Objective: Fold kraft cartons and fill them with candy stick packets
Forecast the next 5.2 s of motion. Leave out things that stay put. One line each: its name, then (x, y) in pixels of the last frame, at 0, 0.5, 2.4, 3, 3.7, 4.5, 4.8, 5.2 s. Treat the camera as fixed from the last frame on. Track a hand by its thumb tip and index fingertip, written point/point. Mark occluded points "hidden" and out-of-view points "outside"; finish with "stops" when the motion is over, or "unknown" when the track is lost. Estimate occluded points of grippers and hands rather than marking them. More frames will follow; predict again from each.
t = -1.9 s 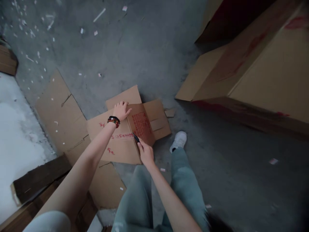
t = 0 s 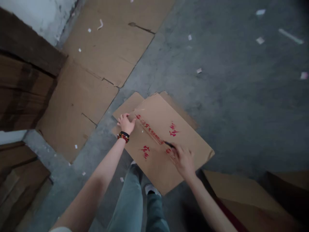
black utility knife: (170, 146) (149, 128) (169, 151) (208, 167) (182, 141) (166, 143) (174, 144) (178, 158)
large red-printed cardboard box: (162, 142) (178, 155) (173, 147) (165, 144) (166, 147) (160, 152) (159, 154) (156, 162)
left hand: (134, 120)/(129, 116) (144, 138)/(144, 136) (139, 132)/(141, 132) (150, 140)/(152, 135) unknown
right hand: (173, 148)/(169, 145) (152, 125)/(152, 126) (173, 158)/(170, 150) (199, 174)/(205, 172) (179, 149)/(184, 146) (168, 157)/(172, 137) (176, 160)/(179, 138) (181, 173)/(183, 147)

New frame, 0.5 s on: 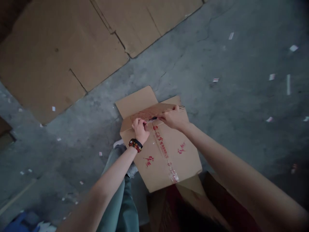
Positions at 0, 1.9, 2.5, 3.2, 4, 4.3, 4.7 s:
black utility knife: (154, 119) (163, 145) (187, 165) (174, 138) (164, 138) (171, 141) (170, 154)
large red-printed cardboard box: (163, 147) (159, 139) (154, 134) (153, 136) (147, 139) (145, 141) (141, 147)
left hand: (145, 127)/(146, 125) (142, 119)/(144, 119) (151, 131)/(154, 126) unknown
right hand: (160, 117)/(157, 117) (166, 152)/(164, 144) (178, 168)/(182, 167) (169, 144)/(173, 143) (161, 150)/(173, 135) (167, 155)/(178, 137) (167, 166)/(178, 146)

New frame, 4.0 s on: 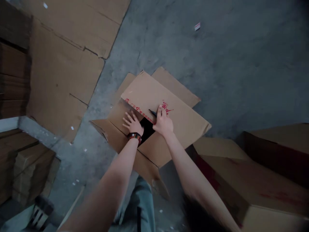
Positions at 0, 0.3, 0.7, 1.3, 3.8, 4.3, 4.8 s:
black utility knife: (153, 113) (161, 113) (164, 125) (209, 108) outside outside outside
large red-printed cardboard box: (152, 126) (151, 128) (149, 134) (155, 134) (156, 47) stops
left hand: (139, 127)/(131, 114) (147, 132)/(145, 120) (164, 150)/(157, 142) (161, 158)/(161, 153) (285, 217)/(274, 197) unknown
right hand: (155, 126)/(159, 107) (163, 127)/(166, 107) (166, 137)/(169, 115) (206, 116)/(217, 114) outside outside outside

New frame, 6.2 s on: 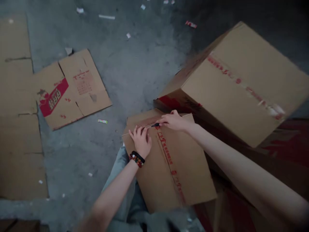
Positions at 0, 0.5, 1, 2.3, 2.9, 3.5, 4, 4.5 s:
black utility knife: (156, 124) (155, 126) (192, 108) (172, 175) (186, 207) (158, 134) (163, 146) (161, 143)
left hand: (147, 135)/(148, 129) (148, 135)/(148, 131) (147, 130)/(148, 130) (147, 129)/(147, 129) stops
right hand: (160, 123)/(155, 125) (158, 124)/(154, 124) (188, 115)/(189, 113) (176, 185)/(176, 175) (187, 210)/(185, 200) (160, 139)/(161, 131) (165, 153)/(166, 144) (163, 150)/(164, 141)

